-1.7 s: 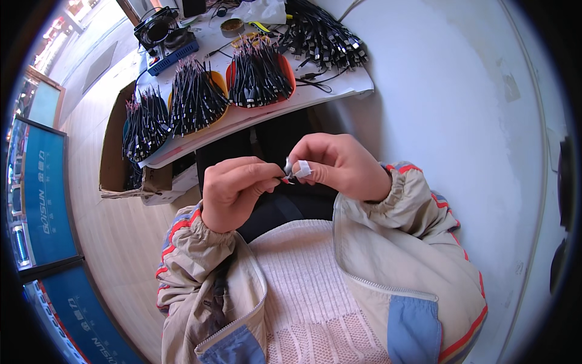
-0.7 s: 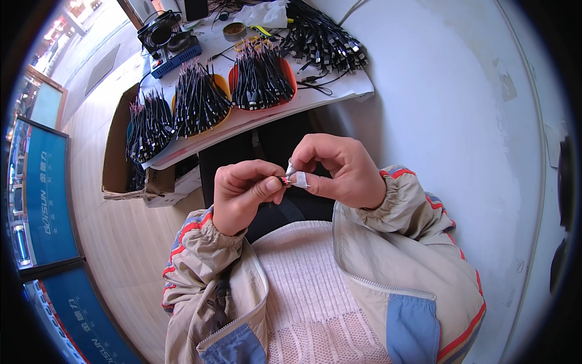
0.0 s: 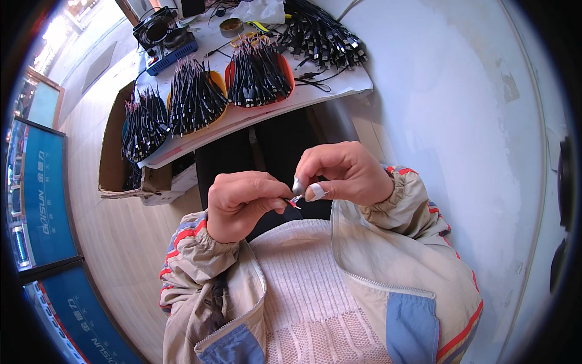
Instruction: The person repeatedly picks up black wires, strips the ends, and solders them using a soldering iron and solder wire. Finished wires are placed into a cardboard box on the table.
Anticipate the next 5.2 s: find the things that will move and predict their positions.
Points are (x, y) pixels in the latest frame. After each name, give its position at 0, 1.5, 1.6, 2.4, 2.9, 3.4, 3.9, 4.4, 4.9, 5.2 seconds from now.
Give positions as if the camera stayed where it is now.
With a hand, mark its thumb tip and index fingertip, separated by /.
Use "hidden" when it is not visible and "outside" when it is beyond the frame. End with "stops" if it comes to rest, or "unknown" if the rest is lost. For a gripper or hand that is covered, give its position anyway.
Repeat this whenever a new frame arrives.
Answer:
bundle of black cables: (293, 201) (293, 202) (294, 203) (298, 196) (291, 191) (311, 167) (288, 109) outside (218, 55) (217, 59)
left hand: (285, 201)/(288, 193) (280, 198)/(289, 192) (282, 198)/(288, 193) (293, 195)/(296, 191) (283, 188)/(293, 189) (301, 161)/(317, 163) (280, 112)/(285, 110) outside (230, 30)/(230, 29) (231, 33)/(231, 32)
right hand: (311, 194)/(302, 188) (311, 196)/(308, 180) (307, 201)/(306, 189) (311, 194)/(313, 186) (315, 183)/(308, 171) (326, 164)/(328, 156) (299, 113)/(301, 98) (265, 108)/(210, 119) (265, 127)/(251, 138) (265, 123)/(253, 132)

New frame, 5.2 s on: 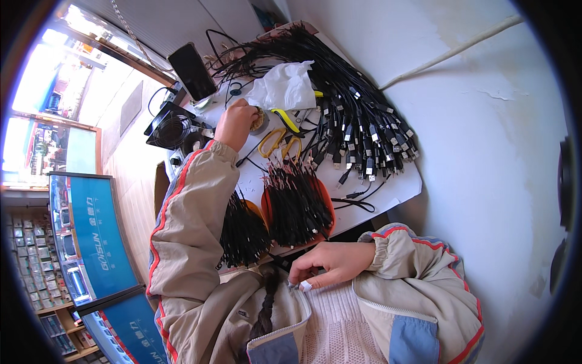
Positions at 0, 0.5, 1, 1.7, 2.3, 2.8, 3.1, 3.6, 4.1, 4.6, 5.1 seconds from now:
bundle of black cables: (249, 155) (247, 156) (186, 165) (189, 138) (179, 165) (166, 170) (163, 192) (131, 298) (128, 357) (111, 288) (128, 228)
left hand: (255, 117)/(255, 115) (252, 114)/(252, 109) (186, 141)/(184, 137) (193, 146)/(193, 144) (165, 129)/(168, 123) (123, 137)/(129, 124) (111, 166)/(115, 150) unknown
right hand: (305, 289)/(297, 283) (304, 286)/(295, 280) (300, 296)/(293, 290) (297, 294)/(294, 289) (301, 295)/(293, 291) (306, 281)/(305, 276) (297, 259)/(300, 247) (316, 256)/(316, 253) (316, 256)/(317, 253) (326, 260)/(330, 256) (343, 243)/(344, 240)

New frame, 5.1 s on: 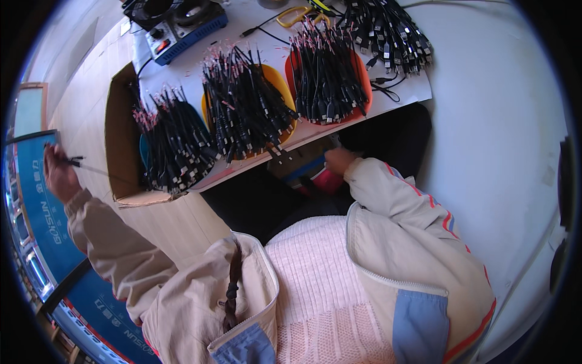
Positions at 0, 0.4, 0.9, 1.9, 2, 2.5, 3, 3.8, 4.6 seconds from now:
short black cable: hidden hidden hidden (331, 161) (322, 151) (256, 93) hidden hidden hidden
bundle of black cables: hidden hidden hidden hidden hidden hidden (151, 115) (120, 155) (280, 147)
left hand: (48, 152)/(51, 142) (137, 214)/(129, 211) (216, 234)/(208, 228) (262, 152)/(281, 142) (260, 151)/(278, 144) (241, 125)/(257, 129) (158, 109)/(152, 115) (114, 158)/(119, 147) (266, 144)/(278, 141)
right hand: (328, 161)/(327, 160) (290, 161)/(292, 159) (278, 170)/(280, 168) (338, 179)/(339, 172) (326, 166)/(328, 162) (246, 84)/(261, 94) (256, 92)/(263, 92) (251, 87)/(261, 85) (294, 167)/(303, 157)

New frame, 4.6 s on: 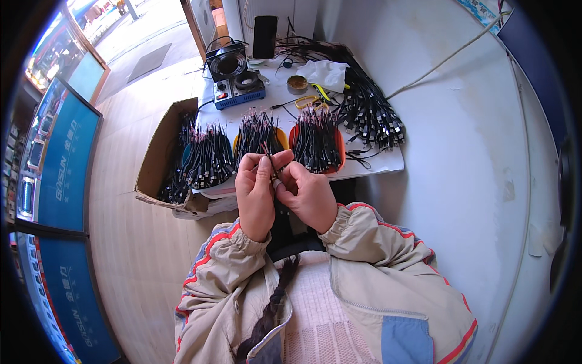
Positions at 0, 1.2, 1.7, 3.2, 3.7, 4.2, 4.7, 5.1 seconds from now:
bundle of black cables: (272, 167) (293, 175) (296, 175) (294, 158) (304, 158) (312, 164) (322, 174) (326, 171)
left hand: (264, 159)/(271, 160) (288, 176)/(290, 177) (292, 180)/(298, 182) (293, 154)/(298, 146) (301, 156)/(305, 146) (306, 165)/(315, 162) (316, 176)/(325, 175) (323, 174)/(331, 178)
right hand: (278, 185)/(285, 180) (299, 176)/(306, 175) (305, 174)/(302, 170) (328, 120)/(334, 119) (311, 171)/(315, 164) (327, 158)/(321, 153) (327, 166)/(322, 164) (372, 96)/(374, 94)

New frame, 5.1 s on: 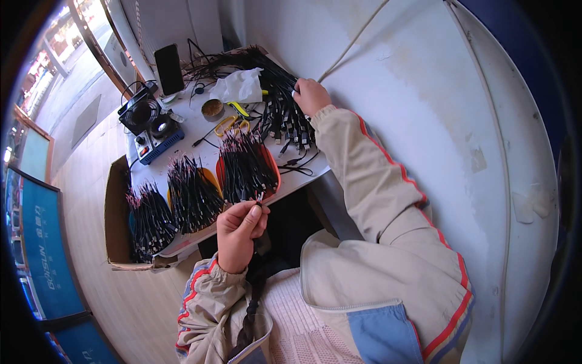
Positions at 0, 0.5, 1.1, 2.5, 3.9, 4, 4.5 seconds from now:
bundle of black cables: (258, 204) (256, 205) (163, 201) (248, 258) (264, 255) stops
long black USB cable: (293, 88) (300, 97) (239, 232) hidden hidden hidden hidden
left hand: (256, 208)/(266, 209) (253, 208)/(262, 203) (157, 201)/(168, 193) (246, 264)/(254, 255) (264, 258)/(273, 256) (265, 259)/(273, 255) (262, 260)/(269, 259)
right hand: (295, 92)/(297, 89) (303, 106)/(310, 103) (260, 255)/(259, 249) (263, 249)/(255, 249) (268, 249)/(256, 232) (267, 245)/(258, 232) (259, 251)/(270, 248)

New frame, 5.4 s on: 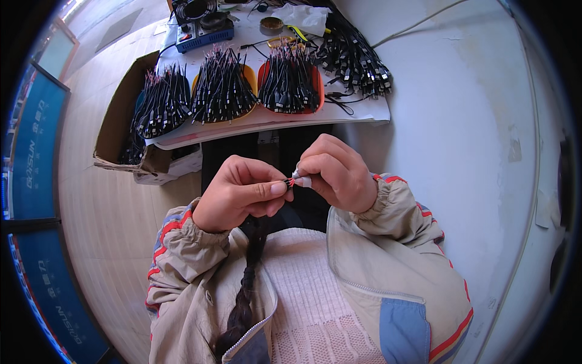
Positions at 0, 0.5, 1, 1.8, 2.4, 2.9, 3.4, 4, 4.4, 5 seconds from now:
bundle of black cables: (288, 183) (291, 185) (293, 179) (295, 181) (289, 177) (290, 196) (281, 193) (291, 200) (289, 197) (296, 199)
left hand: (283, 184)/(290, 193) (284, 187)/(290, 196) (278, 197)/(288, 177) (283, 191)/(291, 177) (276, 190)/(286, 176) (284, 199)/(290, 194) (271, 194)/(281, 193) (279, 202)/(286, 194) (281, 199)/(287, 194) (285, 199)/(298, 198)
right hand: (301, 179)/(302, 168) (305, 184)/(308, 169) (305, 187)/(304, 176) (306, 176)/(300, 183) (297, 174)/(295, 174) (305, 194)/(302, 188) (307, 184)/(301, 162) (304, 198)/(299, 193) (302, 196)/(301, 184) (308, 195)/(306, 188)

